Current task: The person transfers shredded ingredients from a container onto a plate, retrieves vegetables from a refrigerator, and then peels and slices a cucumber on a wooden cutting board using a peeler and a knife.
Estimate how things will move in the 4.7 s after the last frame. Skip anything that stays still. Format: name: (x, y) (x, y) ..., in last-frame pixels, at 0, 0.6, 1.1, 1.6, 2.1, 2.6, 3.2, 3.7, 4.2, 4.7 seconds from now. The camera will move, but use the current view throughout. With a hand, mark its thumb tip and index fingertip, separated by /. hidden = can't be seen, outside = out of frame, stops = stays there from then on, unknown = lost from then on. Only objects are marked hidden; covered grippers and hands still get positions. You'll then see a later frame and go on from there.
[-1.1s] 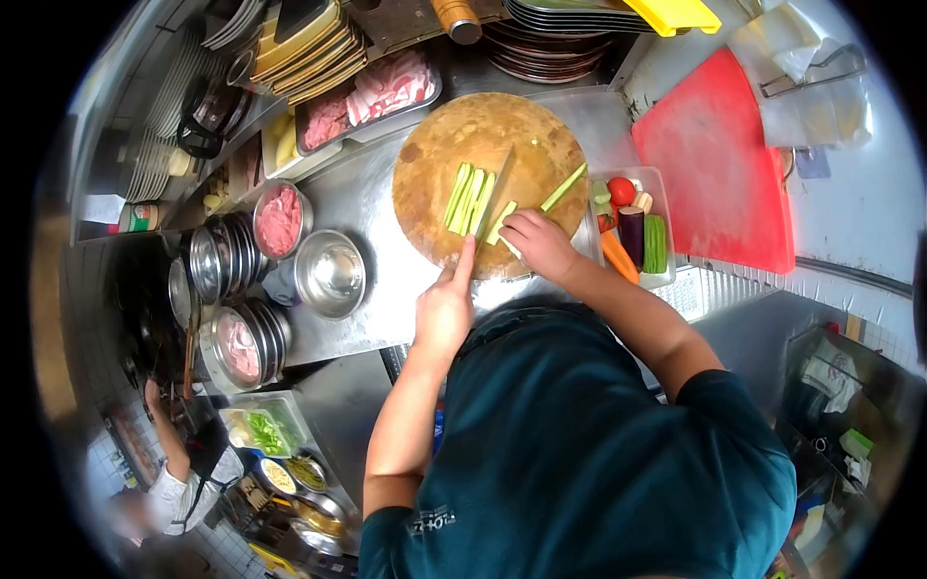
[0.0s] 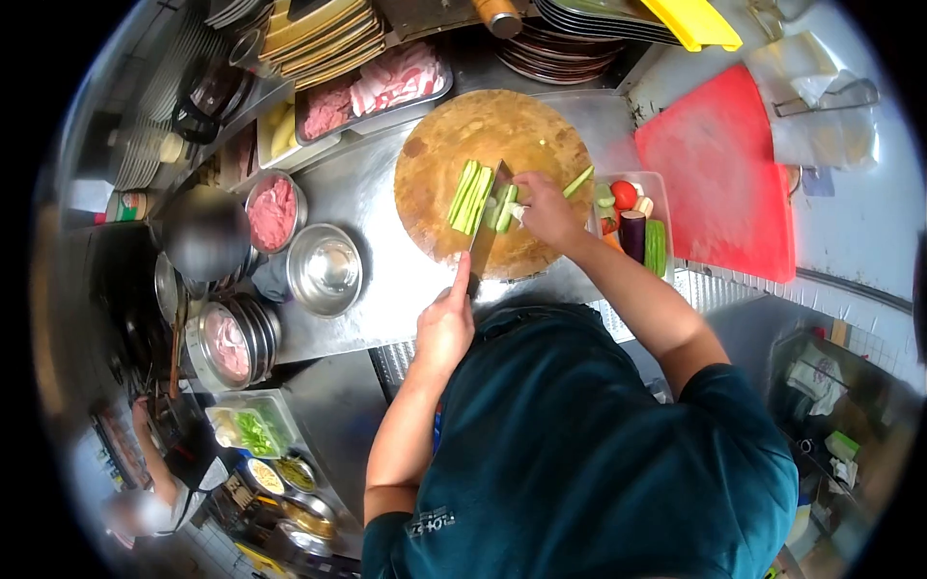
steel cleaver: (490, 224) (477, 223) (476, 218) (495, 190) (504, 244) (503, 253) (515, 249) (417, 221) (407, 252) (398, 257)
short cucumber wedge: (507, 208) (505, 211) (504, 210) (511, 213) (504, 218) (494, 220) (495, 220) (488, 230) (470, 259) (473, 277)
left hand: (462, 303)/(463, 254) (456, 303)/(448, 252) (451, 295)/(446, 241) (476, 283)/(473, 227) (480, 303)/(490, 259) (484, 313)/(493, 271) (485, 318)/(495, 277) (430, 310)/(415, 279) (423, 317)/(412, 285) (421, 321)/(413, 290)
right hand: (518, 201)/(517, 184) (510, 209)/(514, 201) (507, 207)/(515, 202) (523, 211)/(527, 203) (522, 198)/(512, 196) (500, 210)/(500, 210) (499, 184)/(482, 185) (507, 220)/(500, 222) (500, 226)/(490, 228) (470, 154)/(464, 151)

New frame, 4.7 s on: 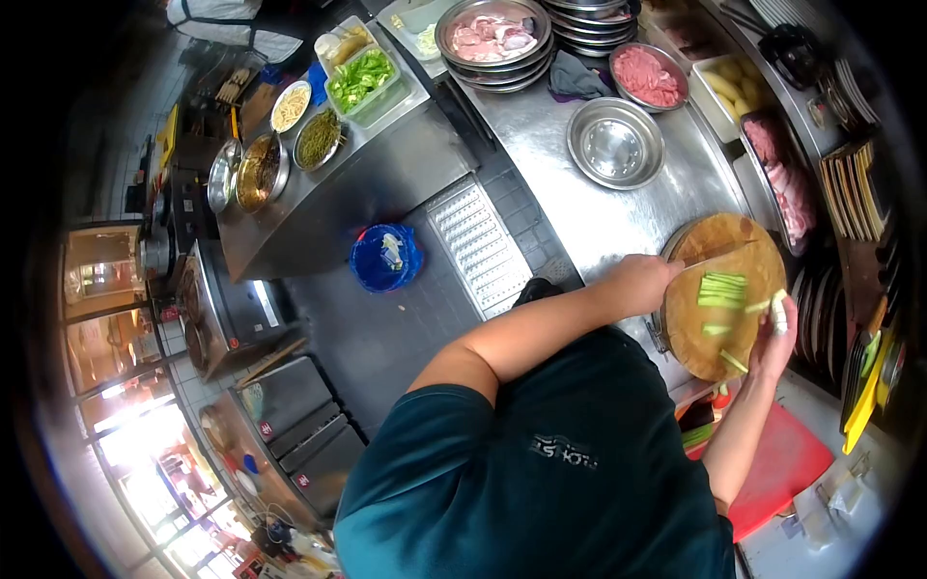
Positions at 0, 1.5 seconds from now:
steel cleaver: (716, 258) (743, 333)
short cucumber wedge: (717, 330) (736, 325)
left hand: (658, 284)/(679, 269) (672, 315)/(718, 325)
right hand: (782, 301)/(781, 294) (709, 339)/(717, 324)

